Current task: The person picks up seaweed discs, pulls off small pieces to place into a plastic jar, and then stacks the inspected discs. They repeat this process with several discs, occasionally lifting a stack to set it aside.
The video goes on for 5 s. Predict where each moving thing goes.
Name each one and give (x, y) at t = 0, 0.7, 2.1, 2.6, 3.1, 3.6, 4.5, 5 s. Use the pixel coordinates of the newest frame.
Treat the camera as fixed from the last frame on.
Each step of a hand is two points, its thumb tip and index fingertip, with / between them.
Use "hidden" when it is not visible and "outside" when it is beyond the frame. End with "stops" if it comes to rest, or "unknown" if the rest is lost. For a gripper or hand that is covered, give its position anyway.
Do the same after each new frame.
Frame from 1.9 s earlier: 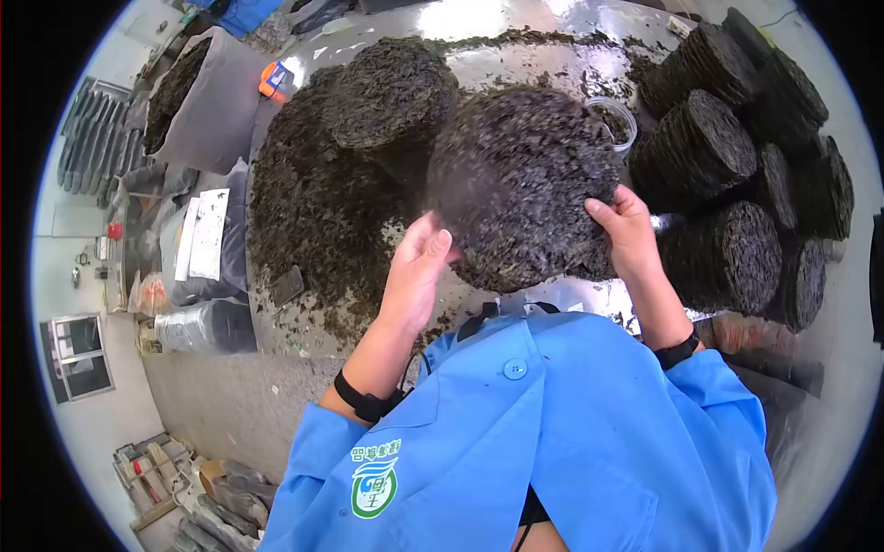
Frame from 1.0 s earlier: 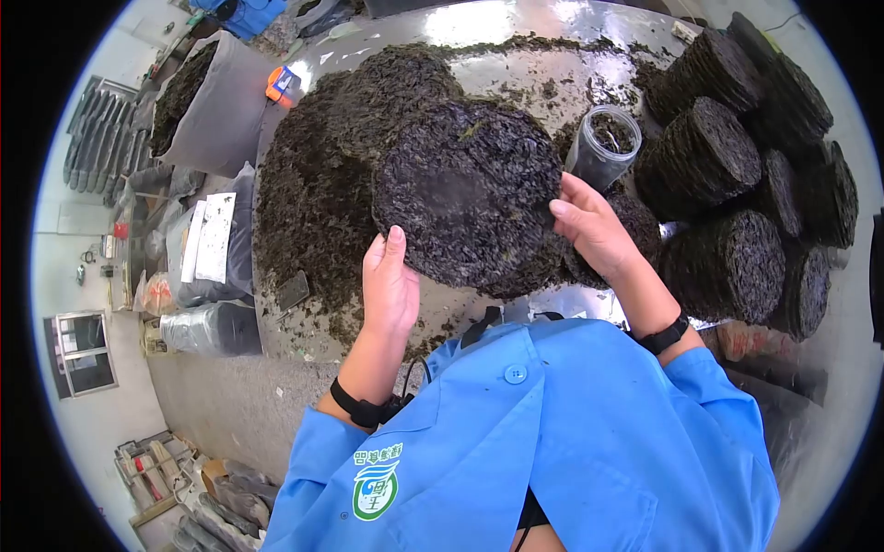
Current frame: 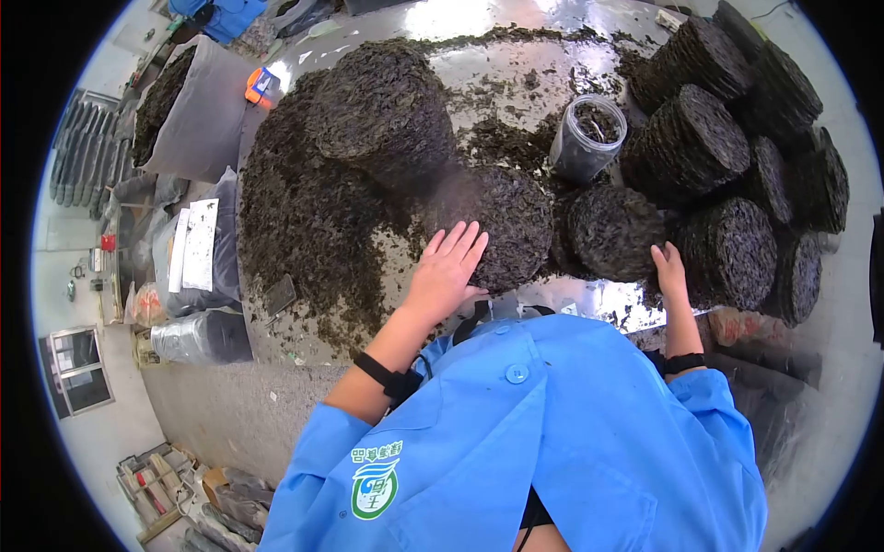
round dark seaweed disc: (490, 226) (453, 181) (628, 226) stops
round dark seaweed disc: hidden hidden (485, 226) (490, 223) (455, 217) (469, 219) (475, 201) (476, 203)
left hand: (478, 291)/(486, 235) (401, 220)/(405, 199) (475, 295)/(482, 237) (462, 281)/(477, 230) (405, 262)/(412, 232) (423, 263)/(430, 234) (419, 243)/(429, 214) unknown
right hand: (652, 245)/(664, 238) (534, 187)/(525, 168) (529, 230)/(545, 190) (538, 204)/(533, 178) (526, 217)/(517, 175) (540, 212)/(533, 180) (553, 201)/(549, 162) (555, 205)/(551, 165)

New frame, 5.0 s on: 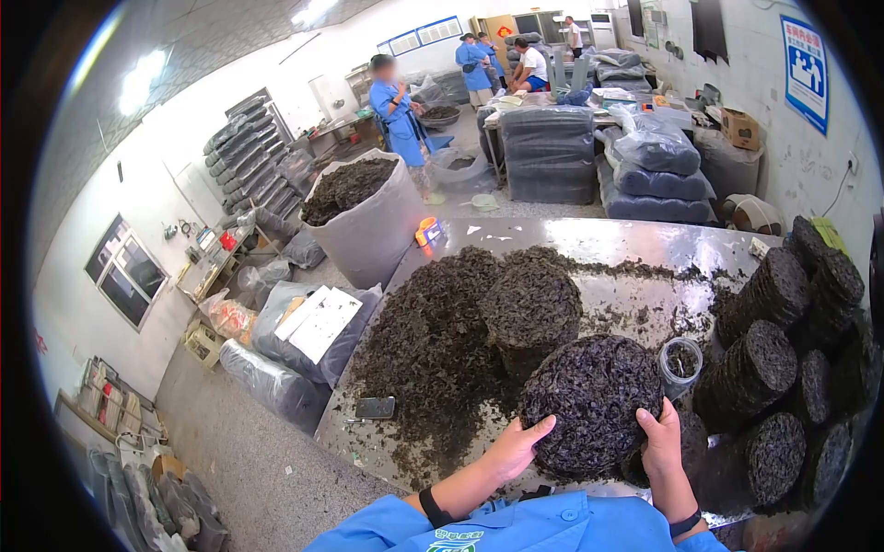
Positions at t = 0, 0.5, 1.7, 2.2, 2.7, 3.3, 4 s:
round dark seaweed disc: (591, 402) (591, 403) (579, 382) (597, 398) (623, 398) (620, 402) (682, 436)
right hand: (636, 411)/(641, 388) (637, 411)/(641, 387) (631, 453)/(657, 405) (650, 436)/(643, 415) (672, 422)/(669, 410) (666, 425)/(665, 413) (617, 374)/(632, 328)

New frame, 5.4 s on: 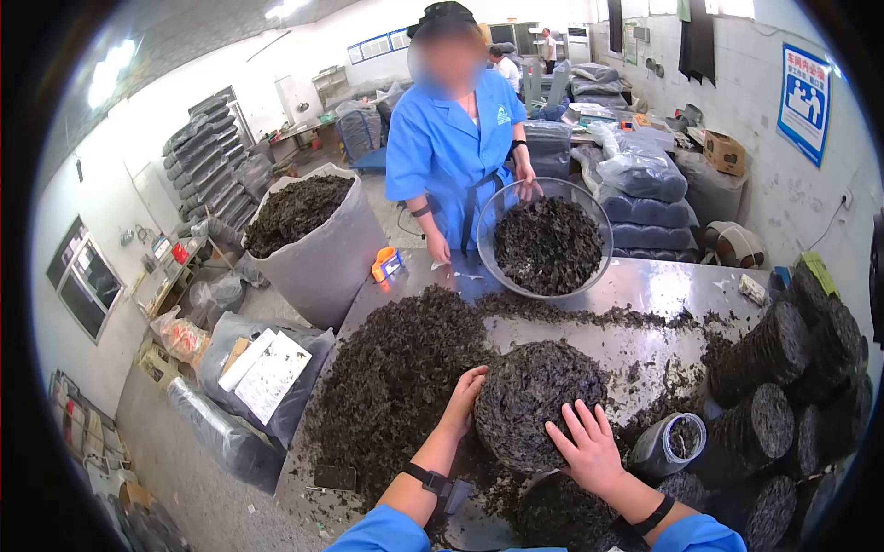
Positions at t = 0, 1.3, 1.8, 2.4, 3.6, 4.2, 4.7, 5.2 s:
stack of seaweed discs: (539, 407) (578, 522) (583, 531) (569, 539) outside stops
round dark seaweed disc: hidden hidden hidden (569, 520) (572, 535) (585, 534) (554, 518) (553, 516)
left hand: (481, 374)/(488, 370) (533, 493)/(553, 488) (525, 503)/(544, 495) (506, 514)/(522, 501) (494, 540)/(499, 508) outside/(551, 524) outside/(507, 525) outside/(512, 525)
right hand: (564, 468)/(550, 427) outside/(590, 545) outside outside outside/(592, 549) outside/(617, 547) (642, 537)/(659, 522) (628, 547)/(630, 541)

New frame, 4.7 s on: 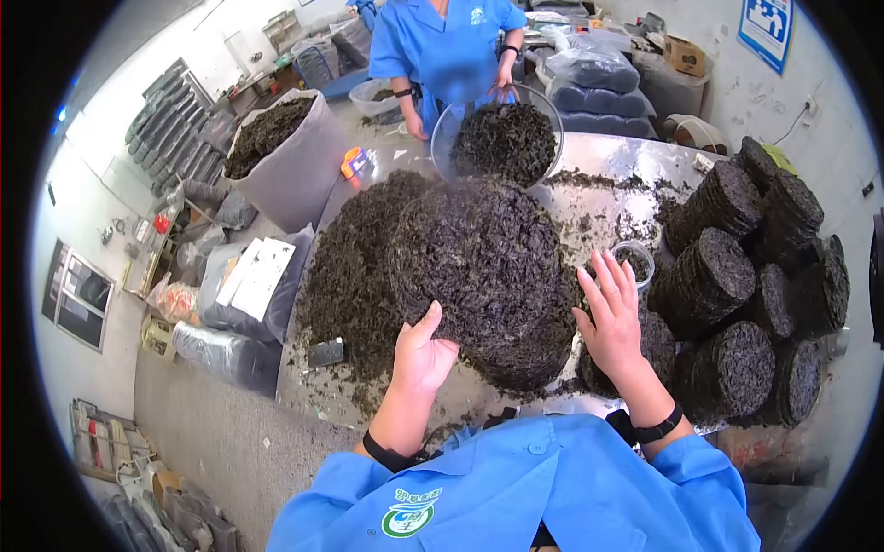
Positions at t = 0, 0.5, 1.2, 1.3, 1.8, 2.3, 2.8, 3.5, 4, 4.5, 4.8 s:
round dark seaweed disc: (477, 262) (476, 262) (499, 249) (500, 251) (510, 253) (514, 263) (510, 308) (508, 307) (514, 290) (640, 346) (640, 349)
small seaweed scrap: hidden hidden hidden hidden hidden hidden (547, 271) (634, 232) hidden hidden hidden
left hand: (437, 303)/(439, 276) (439, 301)/(444, 277) (454, 297)/(449, 282) (456, 295)/(451, 285) (467, 297)/(463, 282) (471, 305)/(468, 290) (472, 331)/(468, 329) (467, 326)/(465, 324) (473, 316)/(473, 309) (525, 367)/(520, 309) (523, 364)/(520, 313)
right hand: (582, 312)/(581, 271) (564, 314)/(552, 284) (557, 281)/(554, 280) (557, 282)/(554, 281) (565, 287)/(562, 278) (570, 295)/(567, 279) (554, 278)/(553, 269) (639, 235)/(637, 232) (594, 282)/(594, 257) (675, 354)/(690, 337) (609, 329)/(618, 302)

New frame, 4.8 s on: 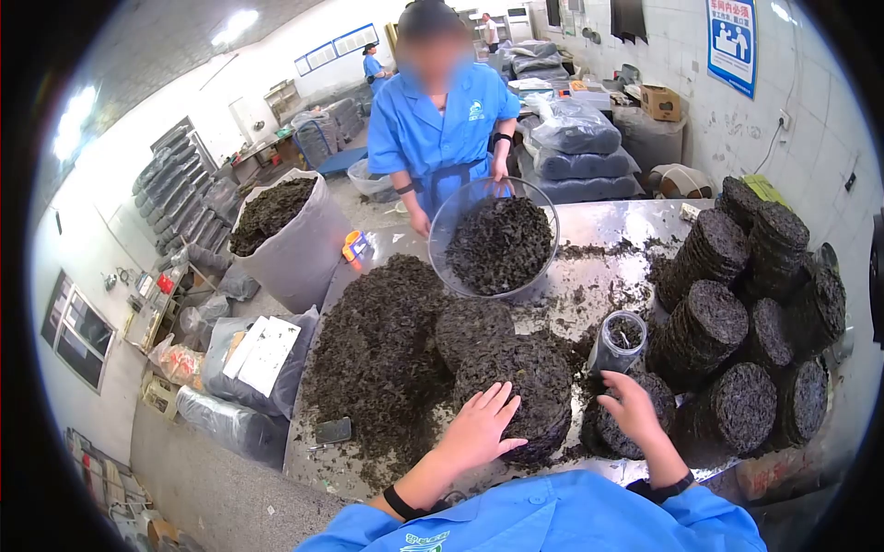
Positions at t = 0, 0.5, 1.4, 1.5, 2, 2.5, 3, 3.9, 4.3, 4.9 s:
round dark seaweed disc: (512, 391) (511, 374) (486, 356) (487, 353) (478, 353) (507, 347) (503, 349) (639, 409) stops
left hand: (522, 440)/(517, 395) (492, 420)/(510, 386) (439, 380)/(440, 364) unknown
right hand: (602, 400)/(609, 374) (572, 383)/(578, 356) (541, 366)/(543, 364) (546, 364)/(546, 357) (526, 410)/(507, 386) (553, 373)/(551, 353) (551, 374)/(548, 358) (669, 410)/(685, 389) (566, 379)/(570, 354) (550, 379)/(560, 346)

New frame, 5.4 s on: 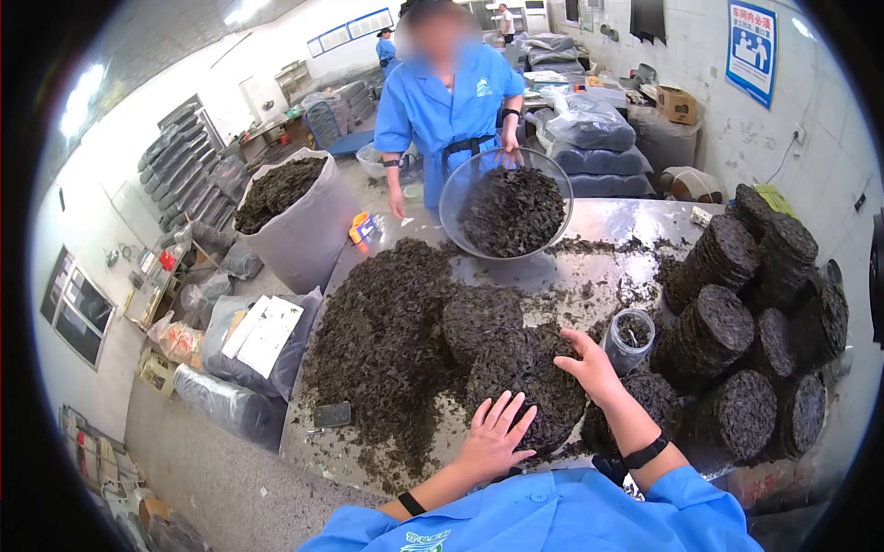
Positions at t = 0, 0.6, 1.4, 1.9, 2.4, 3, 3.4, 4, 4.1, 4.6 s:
round dark seaweed disc: (526, 384) (521, 364) (521, 382) (523, 381) (524, 381) (523, 384) (521, 381) (501, 349) (504, 348) (508, 344)
left hand: (534, 453)/(534, 410) (466, 387)/(457, 359) (487, 392)/(488, 383) (490, 392)/(492, 384) (492, 394)/(492, 383) (491, 397)/(493, 384) (485, 393)/(489, 384) (463, 374)/(469, 359) (465, 373)/(469, 356) (472, 371)/(474, 356)
right hand: (557, 361)/(563, 331) (563, 349)/(568, 324) (555, 367)/(564, 344) (557, 366)/(567, 343) (558, 367)/(568, 344) (559, 367)/(568, 346) (568, 356)/(570, 341) (585, 359)/(578, 340) (582, 361)/(575, 341) (562, 368)/(559, 356)

